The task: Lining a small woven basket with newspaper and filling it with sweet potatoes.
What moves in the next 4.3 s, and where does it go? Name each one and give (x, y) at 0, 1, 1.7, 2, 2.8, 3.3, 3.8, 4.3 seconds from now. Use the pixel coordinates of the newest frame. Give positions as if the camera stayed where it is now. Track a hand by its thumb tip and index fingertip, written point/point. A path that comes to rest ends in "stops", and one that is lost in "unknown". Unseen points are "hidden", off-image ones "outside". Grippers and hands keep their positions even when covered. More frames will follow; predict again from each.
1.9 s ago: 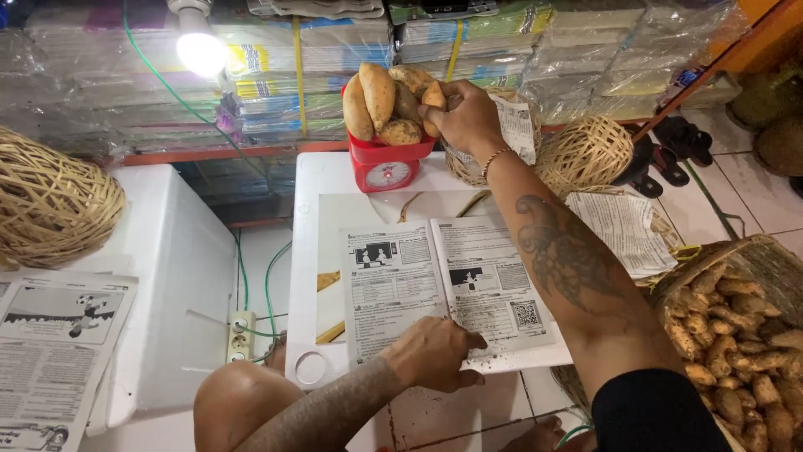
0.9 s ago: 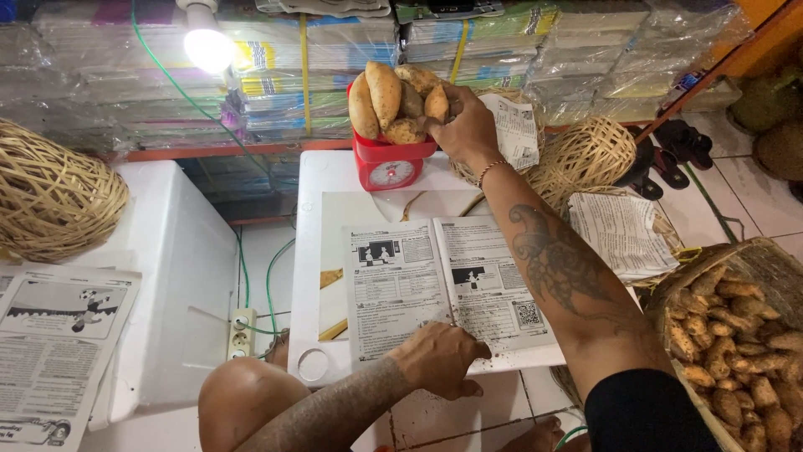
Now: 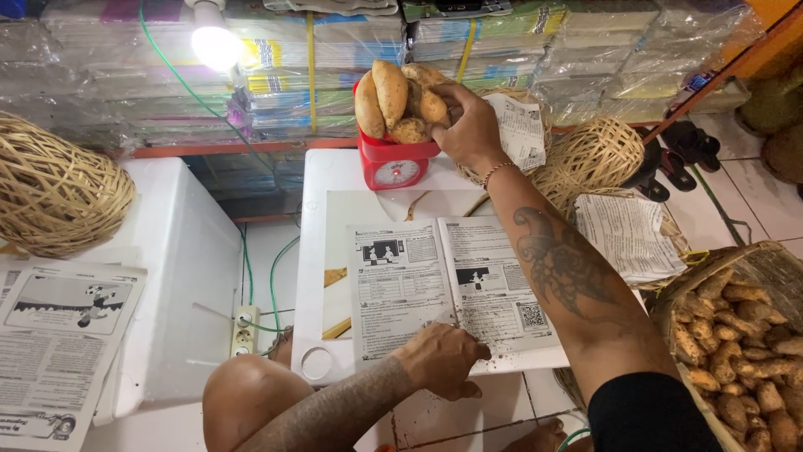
small sweet potato: (433, 108) (433, 109) (432, 96) (426, 64) (419, 71) (418, 72) (418, 69) (430, 81)
left hand: (480, 391)/(486, 355) (479, 394)/(487, 354) (478, 392)/(488, 355) (476, 394)/(485, 355) (474, 390)/(480, 356) (474, 388)/(479, 356) (475, 385)/(484, 353) (495, 409)/(499, 377)
right hand: (433, 127)/(431, 91) (430, 129)/(435, 89) (426, 114)/(435, 86) (424, 82)/(434, 49) (415, 92)/(425, 56) (415, 92)/(423, 56) (413, 75)/(431, 46) (513, 125)/(551, 156)

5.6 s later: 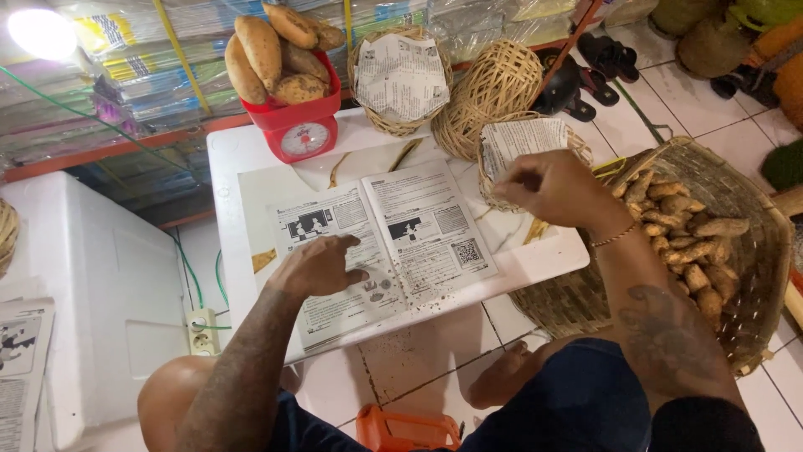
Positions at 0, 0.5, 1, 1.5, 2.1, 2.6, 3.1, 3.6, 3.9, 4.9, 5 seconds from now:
newspaper sheet with QR code: (386, 250) (385, 247) (384, 255) (389, 262) (395, 270) (408, 286) (423, 327) (432, 335) (440, 330) (381, 249) (370, 248)
left hand: (362, 276)/(357, 245) (317, 223)/(291, 192) (319, 226)/(293, 204) (333, 246)/(296, 224) (334, 265)/(314, 246) (323, 290)/(341, 267) (355, 319)/(371, 313) (357, 321)/(372, 311) (356, 321)/(370, 308) (255, 206)/(244, 176) (256, 208)/(240, 178)
right hand: (495, 194)/(495, 193) (450, 264)/(460, 246) (464, 260)/(474, 237) (462, 266)/(481, 238) (471, 267)/(479, 253) (497, 313)/(503, 303) (521, 310)/(519, 313) (529, 359)/(526, 357) (533, 340)/(515, 334) (475, 192)/(480, 187) (448, 187)/(455, 175)

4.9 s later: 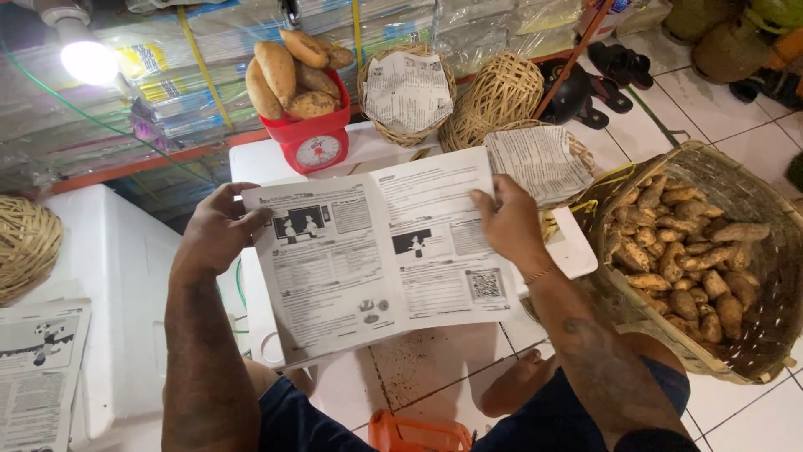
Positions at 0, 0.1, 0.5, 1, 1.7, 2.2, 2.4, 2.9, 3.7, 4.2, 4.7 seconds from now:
newspaper sheet with QR code: (386, 251) (376, 251) (371, 255) (370, 257) (366, 251) stops
stack of woven baskets: (494, 100) (494, 100) (494, 100) (494, 100) (490, 104) (488, 102) (491, 102) (491, 97) (488, 105) (493, 96) (511, 77)
left hand: (269, 210)/(259, 184) (270, 214)/(256, 186) (263, 220)/(264, 206) (274, 227)/(256, 210) (363, 280)/(360, 242) (364, 281)/(362, 245) (364, 281)/(361, 245) (366, 286)/(363, 248) (366, 286)/(365, 252) stops
right hand: (474, 196)/(481, 192) (450, 192)/(457, 181) (440, 190)/(440, 174) (424, 168)/(434, 175) (479, 91)/(532, 50) (483, 83)/(534, 49) (487, 83)/(535, 54) (489, 76)/(536, 45) (490, 81)/(527, 53) (493, 69)/(532, 43) (523, 44)/(567, 25)

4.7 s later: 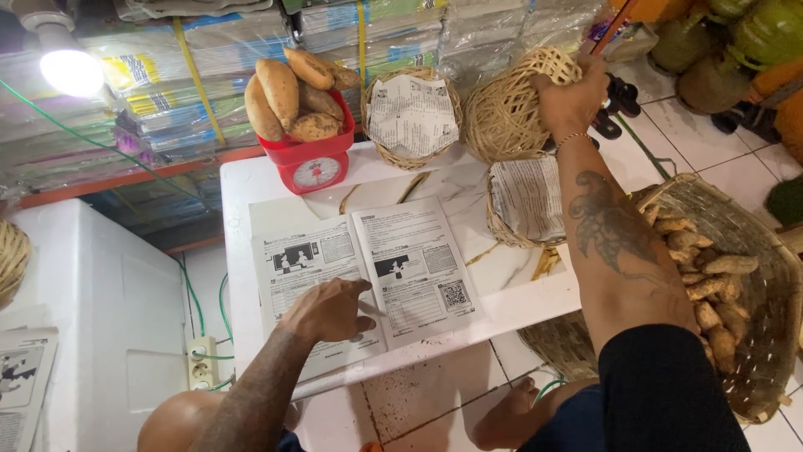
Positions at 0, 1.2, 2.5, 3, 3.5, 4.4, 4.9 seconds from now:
stack of woven baskets: (519, 107) (507, 302) (525, 301) (513, 322) (509, 328) (489, 321) (482, 313)
left hand: (370, 324)/(368, 287) (446, 338)/(412, 360) (426, 325)/(421, 352) (438, 333)/(415, 362) (446, 347)/(429, 352) (427, 329)/(390, 350) (419, 328)/(383, 347)
right hand: (534, 76)/(577, 59) (606, 348)/(611, 293) (617, 366)/(637, 293) (610, 400)/(628, 313) (590, 392)/(590, 306) (578, 398)/(585, 333) (561, 400)/(579, 339)

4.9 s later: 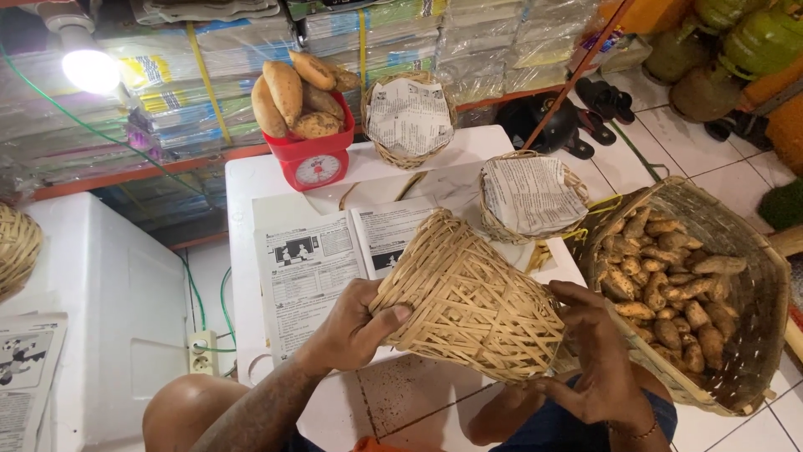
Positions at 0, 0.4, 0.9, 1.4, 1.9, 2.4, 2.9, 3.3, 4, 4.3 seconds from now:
stack of woven baskets: (468, 299) (419, 268) (395, 259) (348, 234) (364, 248) (320, 233) (403, 231) (501, 290) (523, 309) (634, 236)
single small woven basket: hidden (522, 308) (497, 291) (513, 322) (458, 301) (401, 279) stops
left hand: (409, 310)/(375, 329) (370, 280)/(353, 305) (366, 279)/(350, 286) (268, 250)/(264, 254) (257, 254)/(279, 212) (245, 247)/(276, 221) (302, 258)/(340, 230) (378, 297)/(404, 281) (407, 322)/(424, 329) (375, 299)/(427, 277)
right hand: (540, 379)/(559, 323) (583, 370)/(598, 322) (558, 356)/(568, 307) (575, 344)/(563, 303) (443, 288)/(452, 245) (437, 260)/(413, 221) (482, 251)/(496, 195) (534, 397)/(604, 245) (569, 360)/(592, 282) (690, 289)/(673, 217)

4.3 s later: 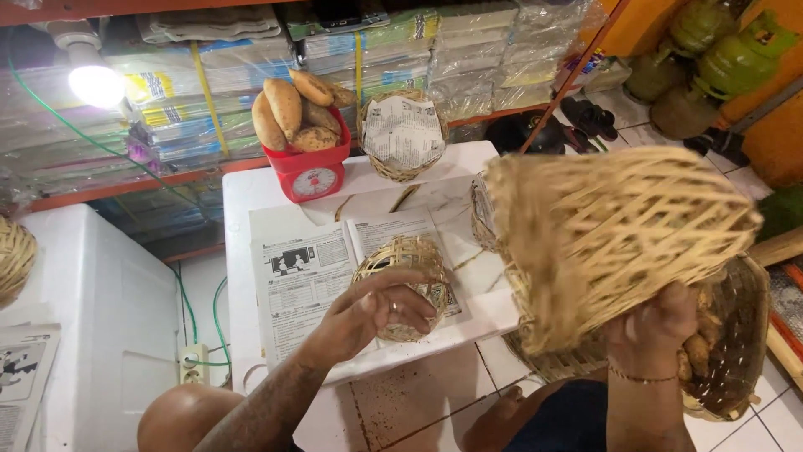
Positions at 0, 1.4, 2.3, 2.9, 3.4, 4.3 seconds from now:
stack of woven baskets: (615, 239) (496, 122) (475, 144) stops
single small woven basket: (401, 284) (401, 284) (401, 284) (401, 284) (393, 299) (355, 268)
left hand: (377, 300)/(425, 280) (390, 273)/(391, 266) (380, 266)/(381, 261) (369, 253)/(363, 242) (342, 271)/(341, 264) (310, 246)/(327, 241)
right hand: (667, 286)/(650, 222) (492, 110)/(544, 102) (469, 128)/(524, 124) (490, 86)/(515, 70) (422, 305)/(398, 238) (433, 270)/(416, 265)

